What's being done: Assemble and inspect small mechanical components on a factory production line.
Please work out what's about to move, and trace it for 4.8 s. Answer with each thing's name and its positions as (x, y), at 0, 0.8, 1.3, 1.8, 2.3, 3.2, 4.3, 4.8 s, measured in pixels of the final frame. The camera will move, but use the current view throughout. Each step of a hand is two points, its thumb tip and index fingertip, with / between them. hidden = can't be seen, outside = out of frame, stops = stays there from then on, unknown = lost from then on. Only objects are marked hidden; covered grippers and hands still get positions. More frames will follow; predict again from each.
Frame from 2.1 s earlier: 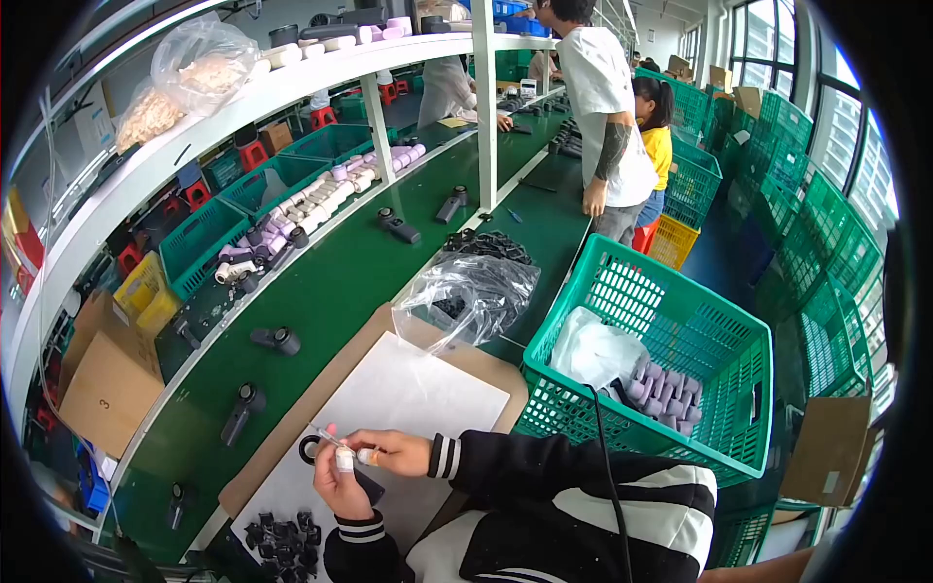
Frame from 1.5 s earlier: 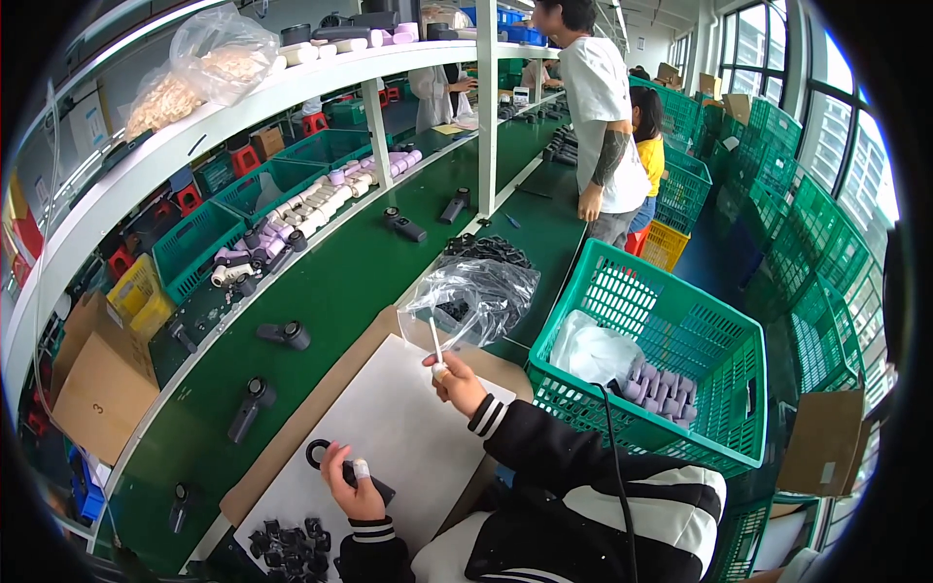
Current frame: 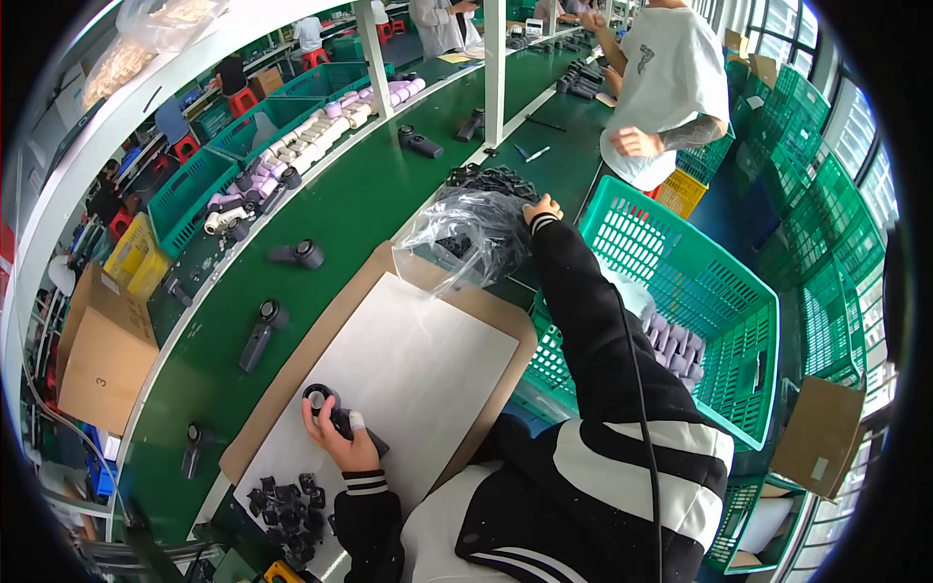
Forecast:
dark gray handheld fan: (262, 334) (262, 334) (273, 304) (303, 271) (332, 231) (376, 201) (411, 333) (389, 362)
dark gray handheld fan: (296, 254) (296, 254) (296, 254) (296, 254) (326, 214) (356, 196) (370, 336) (363, 383)
clear plastic bag of black parts: (466, 236) (457, 233) (457, 230) (465, 235) (469, 233) (463, 239) (455, 229) (439, 221)
left hand: (353, 421)/(332, 400) (366, 435)/(332, 412) (267, 334)/(247, 314) (282, 293)/(288, 272) (311, 254)/(313, 236) (378, 221)/(362, 213) (416, 343)/(387, 346) (318, 418)/(288, 406)
right hand: (525, 205)/(545, 191) (452, 256)/(448, 255) (460, 245)/(455, 243) (450, 238)/(451, 236) (455, 239)/(451, 236) (477, 231)/(472, 231) (466, 204)/(453, 202) (446, 206)/(439, 205)

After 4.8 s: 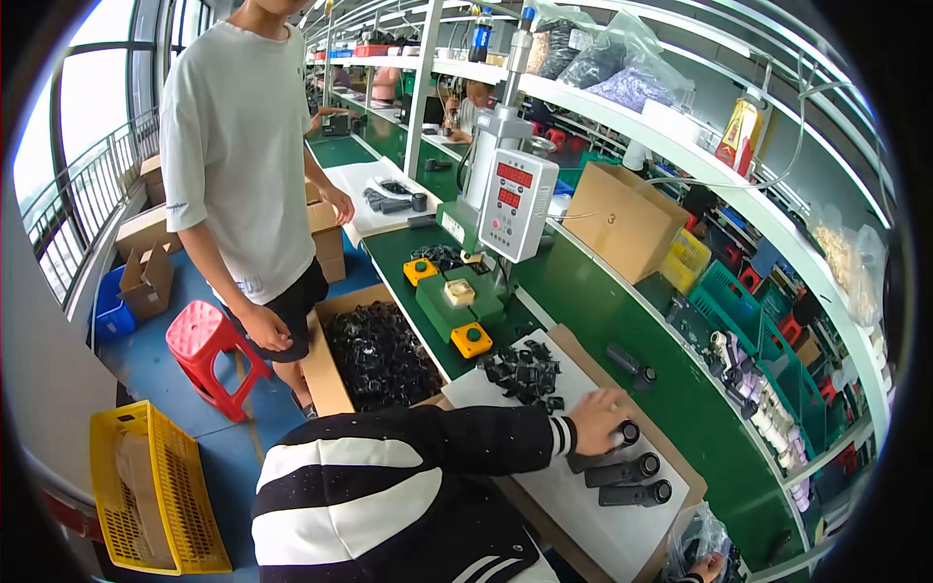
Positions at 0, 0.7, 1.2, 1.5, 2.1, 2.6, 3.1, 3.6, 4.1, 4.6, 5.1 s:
dark gray handheld fan: (601, 452) (601, 452) (601, 452) (601, 452) (601, 452) (601, 452) (605, 445) (556, 377) (454, 287) stops
clear plastic bag of black parts: (698, 545) (692, 561) (688, 568) (702, 534) stops
left hand: (612, 431)/(629, 409) (522, 372)/(529, 363) (523, 361)/(532, 353) (537, 366)/(551, 356) (521, 366)/(549, 353) (531, 365)/(555, 358) (593, 446)/(599, 439) (546, 380)/(557, 370) (445, 288)/(452, 276) (453, 282)/(454, 278) (416, 158)/(425, 160)
right hand: (708, 550)/(709, 545) (699, 572)/(702, 572) (692, 578)/(695, 576) (710, 540)/(717, 536) (609, 474)/(616, 463) (586, 471)/(595, 460) (590, 467)/(598, 461) (583, 461)/(591, 454) (595, 469)/(599, 461) stops

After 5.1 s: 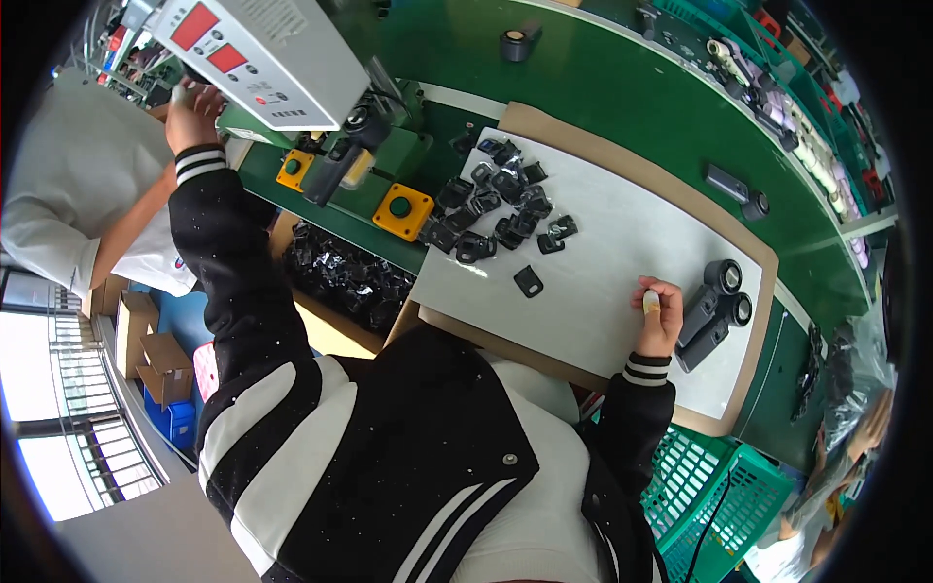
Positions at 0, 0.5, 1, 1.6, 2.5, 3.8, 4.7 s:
dark gray handheld fan: (343, 153) (343, 153) (343, 153) (343, 153) (617, 153) (631, 235) (626, 264)
right hand: (651, 298)/(651, 286) (646, 296)/(649, 288) (646, 292)/(649, 284) (637, 294)/(639, 289) (628, 299)/(632, 289) (649, 296)/(658, 285) (640, 282)/(641, 273)

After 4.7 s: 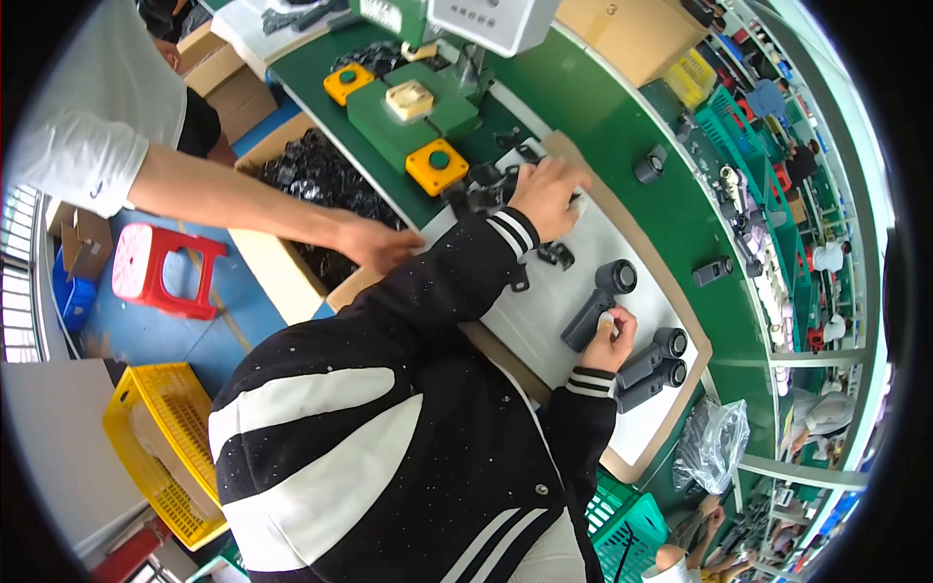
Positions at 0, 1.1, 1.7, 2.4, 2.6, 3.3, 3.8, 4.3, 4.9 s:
dark gray handheld fan: (598, 303) (632, 291) (661, 292) (630, 300) (647, 303) (628, 296) (621, 286) (612, 285) (608, 293)
white work sheet: (576, 299) (576, 299) (628, 284) (564, 283) (594, 284) (566, 291) stops
left hand: (567, 204)/(581, 189) (440, 330)/(454, 287) (494, 359)/(507, 270) (476, 331)/(499, 281) (497, 348)/(517, 284) (478, 276)/(487, 257) (465, 292)/(495, 281) (432, 280)/(453, 287) (399, 325)/(416, 313)
right hand: (603, 322)/(608, 314) (649, 304)/(648, 295) (674, 316)/(676, 302) (643, 307)/(647, 298) (661, 318)/(667, 310) (638, 317)/(641, 307) (632, 307)/(635, 296) (620, 305)/(624, 295) (615, 314)/(620, 301)

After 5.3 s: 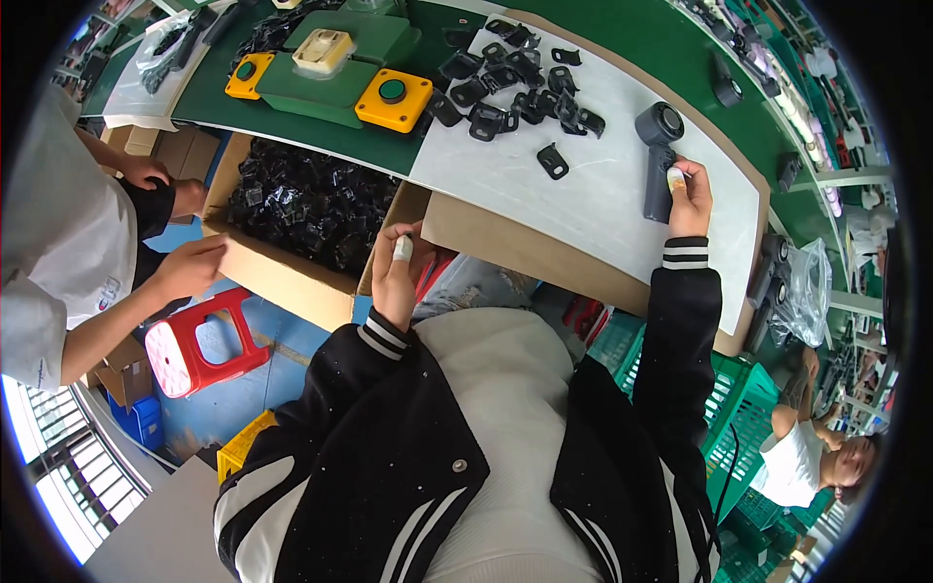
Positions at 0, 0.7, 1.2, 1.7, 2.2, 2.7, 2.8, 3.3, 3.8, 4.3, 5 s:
dark gray handheld fan: (659, 160) (654, 166) (648, 161) (645, 155) (636, 154) (645, 172) (645, 172) (645, 172) (639, 159) (675, 152) (684, 169)
small black cover plate: hidden hidden hidden hidden (591, 112) (655, 138) (653, 138) (644, 155) hidden hidden hidden
left hand: (407, 246)/(415, 231) (445, 206)/(455, 175) (600, 174)/(619, 164) (595, 149)/(619, 138) (580, 122)/(596, 107) (645, 155)/(656, 138) (643, 156)/(652, 136) (630, 157)/(634, 153) (608, 164)/(600, 142) (643, 155)/(652, 135) (649, 177)/(665, 152)
right hand: (674, 181)/(674, 166) (658, 187)/(663, 177) (649, 182)/(649, 173) (640, 181)/(644, 164) (630, 182)/(648, 158) (669, 158)/(672, 141) (669, 155)/(670, 141) (654, 165)/(650, 162) (647, 164)/(648, 161) (656, 177)/(675, 150) (670, 197)/(691, 165)

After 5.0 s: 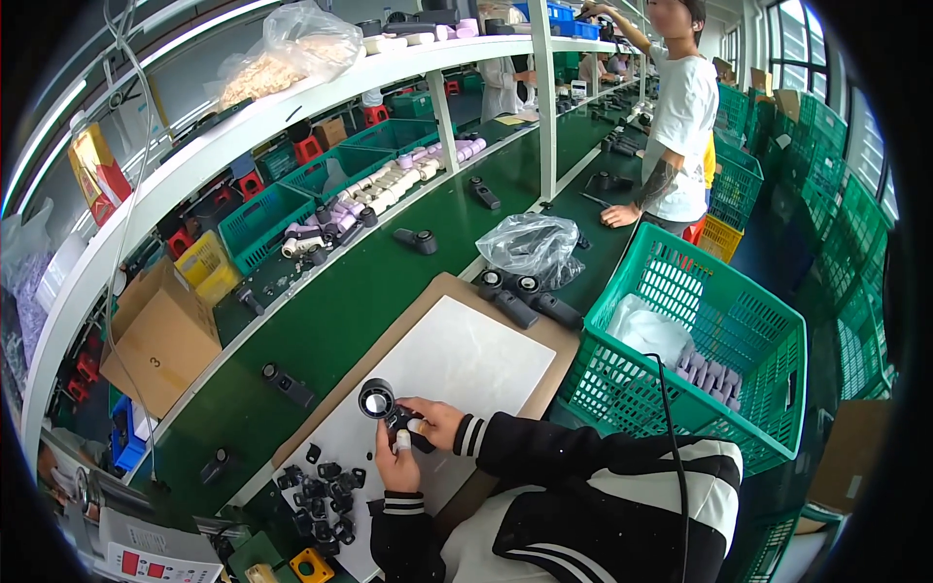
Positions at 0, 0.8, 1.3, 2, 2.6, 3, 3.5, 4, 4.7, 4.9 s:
dark gray handheld fan: (395, 417) (396, 414) (402, 414) (387, 380) (375, 291) stops
yellow and black utility knife: hidden (590, 111) (590, 111) (590, 111) (590, 111) (581, 109) (375, 298) (316, 457) (317, 476) (318, 473)
left hand: (402, 436)/(387, 414) (399, 436)/(384, 416) (398, 431)/(394, 418) (378, 387)/(376, 375) (391, 383)/(381, 368) (405, 385)/(401, 369) (376, 391)/(369, 371) (311, 477)/(307, 457) (296, 478)/(291, 454) (299, 475)/(294, 454)
right hand: (420, 422)/(398, 399) (417, 422)/(398, 402) (414, 427)/(399, 413) (406, 399)/(401, 384) (537, 195)/(538, 167) (585, 124)/(594, 102) (385, 333)/(385, 303) (339, 467)/(312, 461) (366, 491)/(326, 473) (367, 484)/(329, 465)

